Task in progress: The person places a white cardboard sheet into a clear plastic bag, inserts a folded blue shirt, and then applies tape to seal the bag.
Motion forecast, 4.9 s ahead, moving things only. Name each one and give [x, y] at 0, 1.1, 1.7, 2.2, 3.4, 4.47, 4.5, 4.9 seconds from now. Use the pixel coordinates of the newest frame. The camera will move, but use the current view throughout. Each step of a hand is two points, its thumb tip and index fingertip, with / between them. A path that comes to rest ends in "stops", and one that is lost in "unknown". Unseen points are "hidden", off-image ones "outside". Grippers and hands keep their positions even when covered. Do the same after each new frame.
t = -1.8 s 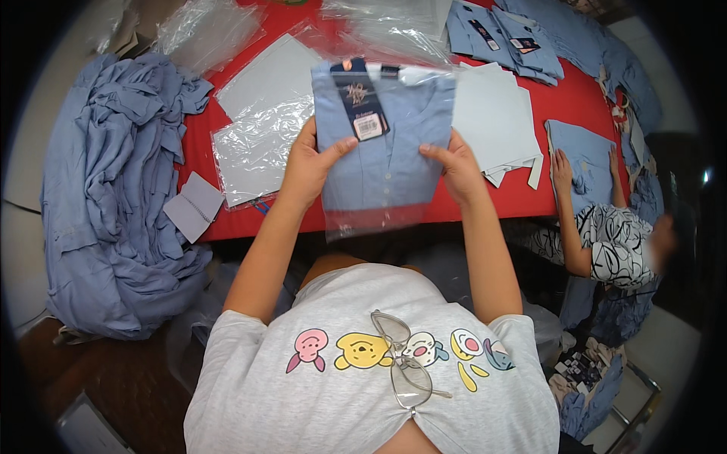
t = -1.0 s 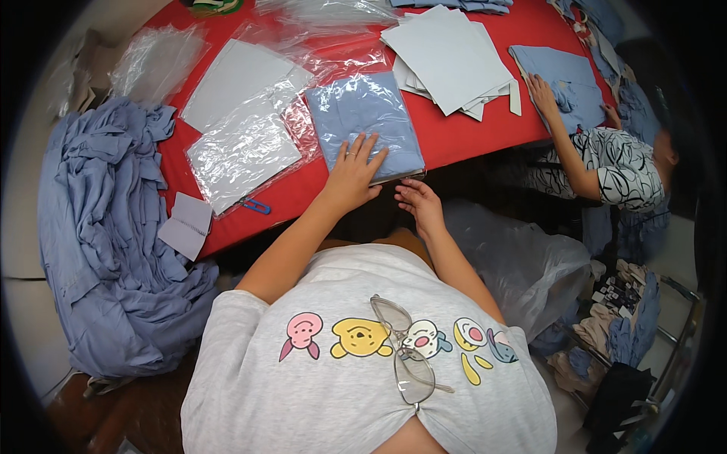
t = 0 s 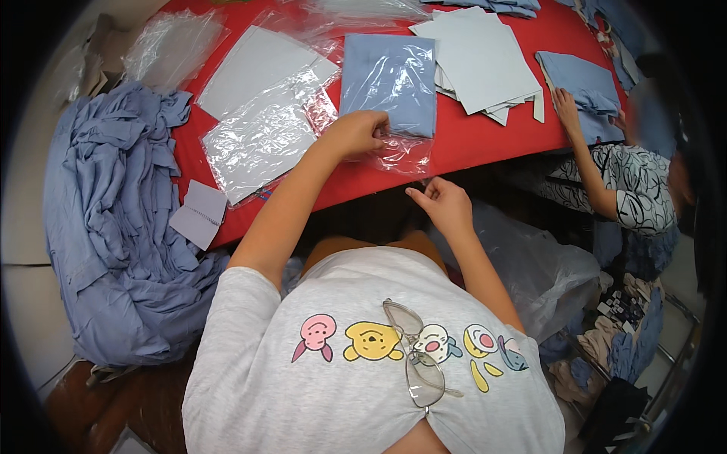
folded blue shirt packed in clear bag: [389, 89] [385, 96] [384, 100] [388, 105] [386, 100] [376, 98] [380, 103] [534, 246]
left hand: [383, 142]/[382, 127] [382, 166]/[393, 136] [388, 104]/[388, 76] [352, 206]/[370, 159] [382, 130]/[386, 103] [377, 94]/[374, 85] [380, 97]/[377, 88] [493, 155]/[478, 136]
right hand: [416, 192]/[427, 194] [430, 139]/[436, 111] [392, 99]/[395, 73] [442, 177]/[416, 156] [403, 127]/[407, 100] [394, 176]/[416, 115] [395, 182]/[415, 124] [550, 257]/[553, 242]

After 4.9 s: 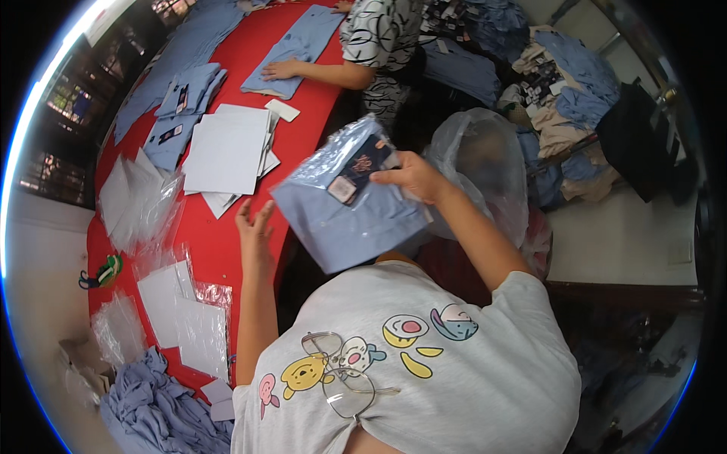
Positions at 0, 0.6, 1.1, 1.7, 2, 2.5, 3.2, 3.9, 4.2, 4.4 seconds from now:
folded blue shirt packed in clear bag: [350, 195] [516, 158] [459, 182] hidden hidden hidden hidden hidden hidden hidden
folded blue shirt with tag: [187, 91] [187, 91] [187, 91] [187, 91] [187, 91] [187, 91] [187, 91] [197, 93] [205, 160] [222, 208]
clear plastic bag: hidden hidden hidden hidden hidden [124, 334] [119, 370] [180, 319] [186, 310] [193, 308]
left hand: [259, 205]/[254, 201] [372, 204]/[370, 197] [289, 298]/[285, 293] [267, 320]/[264, 316] [202, 322]/[201, 319] [128, 318]/[122, 320] [117, 377]/[112, 371] [176, 334]/[177, 333] [174, 319]/[175, 319] [182, 314]/[183, 314]
right hand: [368, 181]/[359, 171] [542, 165]/[540, 158] [473, 190]/[475, 187] [473, 145]/[472, 147] [326, 116]/[324, 118] [214, 194]/[221, 197] [208, 100]/[211, 101] [211, 85]/[215, 83] [227, 163]/[232, 155] [247, 213]/[251, 206]

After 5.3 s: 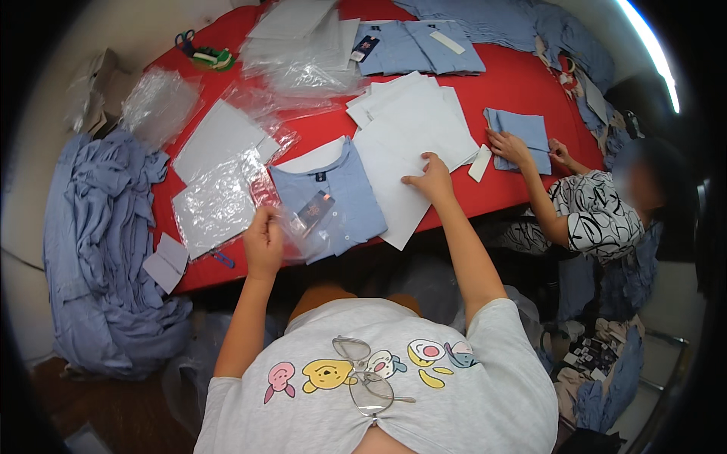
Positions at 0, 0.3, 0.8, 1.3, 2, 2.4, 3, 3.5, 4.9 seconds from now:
clear plastic bag: [298, 221] [336, 234] [361, 200] [385, 165] [388, 156] [394, 162] [338, 212] [422, 196] [368, 284]
stack of white cardboard sheets: [411, 148] [406, 143] [416, 134] [414, 147] [418, 138] [423, 129] [431, 126] stops
left hand: [280, 222]/[280, 215] [355, 214]/[354, 183] [361, 171]/[343, 151] [390, 136]/[356, 126] [380, 128]/[354, 122] [384, 132]/[364, 132] [298, 220]/[292, 215] [295, 242]/[304, 241] [359, 262]/[368, 267]
right hand: [405, 182]/[423, 157] [403, 177]/[420, 154] [456, 130]/[459, 122] [445, 122]/[453, 129] [468, 127]/[477, 123] [445, 112]/[455, 95] [363, 143]/[348, 149] [492, 140]/[479, 134] [400, 256]/[401, 234]

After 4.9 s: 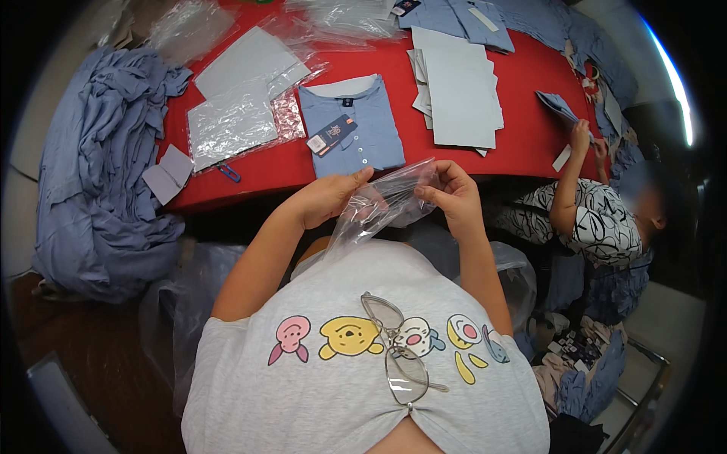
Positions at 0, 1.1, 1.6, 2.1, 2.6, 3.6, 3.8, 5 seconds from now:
clear plastic bag: [381, 210] [374, 260] [355, 254] [365, 248] [382, 240] [408, 224] [405, 222] [375, 232]
left hand: [377, 184]/[382, 195] [384, 210]/[386, 222] [346, 215]/[352, 200] [378, 234]/[385, 234] [380, 249]/[388, 244] [410, 241]/[414, 248] [411, 238]/[415, 245] [401, 199]/[398, 170]
right hand: [419, 187]/[423, 167] [400, 244]/[398, 237] [368, 247]/[372, 243] [369, 248]/[368, 242] [402, 247]/[403, 235] [459, 217]/[458, 213] [464, 213]/[463, 191] [399, 224]/[395, 221]

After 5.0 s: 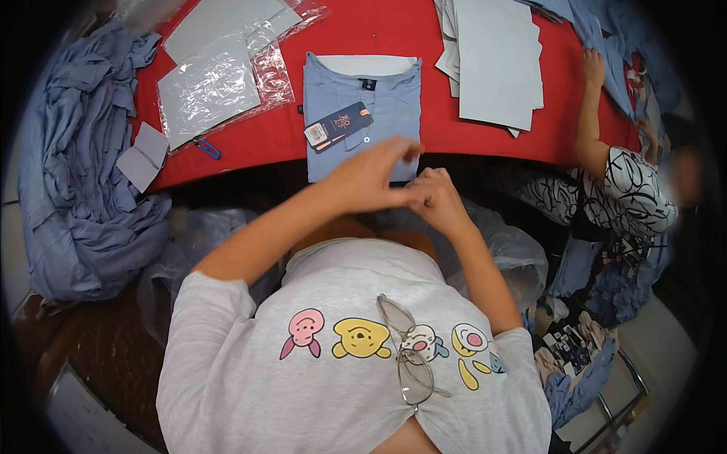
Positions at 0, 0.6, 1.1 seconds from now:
folded blue shirt with tag: [362, 118] [362, 118] [354, 130]
clear plastic bag: [381, 216] [387, 203] [367, 200]
left hand: [413, 180]/[412, 144] [351, 201]/[348, 197] [317, 187]/[313, 185]
right hand: [409, 203]/[405, 200] [428, 180]/[424, 175] [415, 161]/[418, 154]

